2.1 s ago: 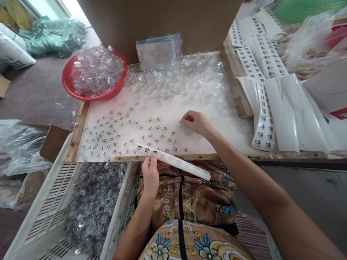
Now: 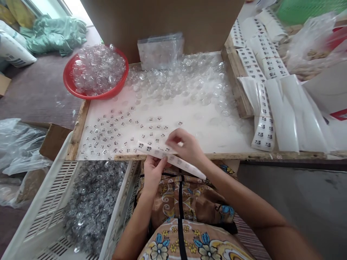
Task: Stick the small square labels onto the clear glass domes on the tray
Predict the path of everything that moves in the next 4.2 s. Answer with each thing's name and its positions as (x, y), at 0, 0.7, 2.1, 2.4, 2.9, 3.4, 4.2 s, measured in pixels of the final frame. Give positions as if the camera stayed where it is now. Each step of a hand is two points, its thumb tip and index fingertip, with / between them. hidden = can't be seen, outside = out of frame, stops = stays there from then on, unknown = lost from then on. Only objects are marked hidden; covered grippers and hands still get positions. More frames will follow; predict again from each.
right hand: (169, 142)/(170, 143) (187, 135)/(187, 136) (201, 127)/(204, 129) (196, 133)/(199, 134) (197, 133)/(192, 126) (199, 129)/(200, 121) (203, 127)/(204, 129)

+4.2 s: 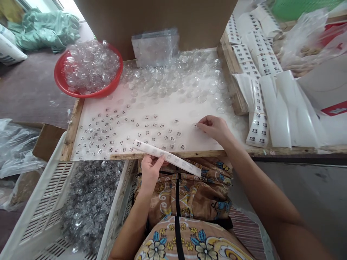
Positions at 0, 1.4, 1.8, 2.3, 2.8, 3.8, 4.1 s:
white strip of printed labels: (168, 157) (166, 159) (165, 158) (168, 156) (168, 157) (167, 160) (157, 165)
left hand: (165, 155)/(162, 153) (165, 156)/(160, 150) (165, 156)/(160, 153) (165, 155)/(162, 153) (166, 155)/(162, 152) (165, 156)/(161, 155) (151, 161)/(150, 158)
right hand: (198, 125)/(200, 126) (138, 145)/(138, 142) (148, 135)/(149, 137) (199, 112)/(199, 113) (196, 112)/(195, 113) (168, 151)/(162, 126) (139, 153)/(130, 135)

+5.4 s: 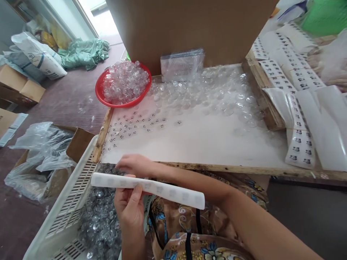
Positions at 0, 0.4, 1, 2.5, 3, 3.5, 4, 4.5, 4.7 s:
white strip of printed labels: (149, 187) (166, 176) (172, 174) (167, 212) (189, 165) (189, 163) (170, 159) (153, 164) (150, 165)
left hand: (140, 185)/(133, 178) (157, 174)/(151, 167) (165, 169)/(160, 165) (171, 165)/(171, 172) (189, 164)/(183, 160) (188, 161)/(181, 159) (171, 159)/(165, 155) (167, 162)/(167, 158) (163, 162)/(164, 158)
right hand: (124, 165)/(120, 165) (163, 135)/(160, 124) (177, 124)/(173, 117) (201, 161)/(190, 159) (190, 163)/(195, 164) outside (207, 163)/(203, 156) (195, 145)/(192, 142) (192, 148)/(189, 146)

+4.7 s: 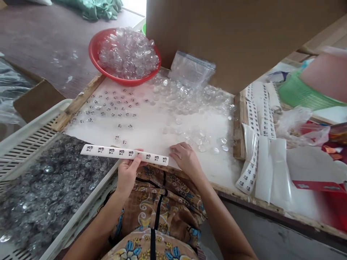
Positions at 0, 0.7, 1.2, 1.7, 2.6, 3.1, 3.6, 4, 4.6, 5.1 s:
white strip of printed labels: (126, 154) (122, 156) (122, 157) (119, 161) stops
left hand: (142, 154)/(143, 151) (138, 155)/(140, 151) (137, 157)/(139, 152) (136, 158)/(137, 154) stops
right hand: (172, 150)/(170, 148) (171, 143)/(167, 141) (162, 154)/(161, 151) (162, 159)/(160, 161) (170, 152)/(172, 153) (158, 158)/(156, 159) (155, 158)/(153, 157) (167, 142)/(168, 144) (165, 140)/(166, 141) (161, 138)/(163, 137)

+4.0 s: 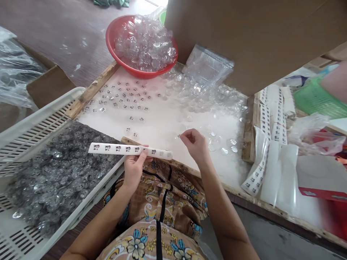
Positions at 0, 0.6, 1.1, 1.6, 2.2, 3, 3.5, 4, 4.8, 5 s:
white strip of printed labels: (132, 150) (132, 150) (132, 151) (131, 151) (133, 152) (136, 152) (141, 151) stops
right hand: (179, 138)/(180, 140) (176, 135)/(177, 137) (172, 133)/(175, 133) (155, 149)/(153, 151) (172, 137)/(173, 139) (154, 153)/(149, 155) (185, 135)/(185, 130) (186, 138)/(186, 130) (184, 140)/(179, 128) (186, 143)/(186, 131)

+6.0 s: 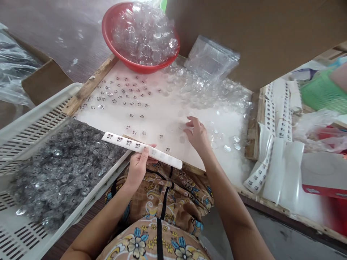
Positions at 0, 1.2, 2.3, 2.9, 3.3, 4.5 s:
white strip of printed labels: (143, 149) (143, 148) (132, 150) (138, 152) stops
left hand: (149, 149)/(156, 146) (150, 149)/(156, 146) (139, 150)/(147, 147) (145, 151)/(153, 148) (146, 150)/(153, 147) unknown
right hand: (187, 131)/(186, 120) (189, 130)/(191, 131) (166, 136)/(166, 133) (183, 138)/(181, 137) (180, 125)/(176, 121) (156, 152)/(153, 148)

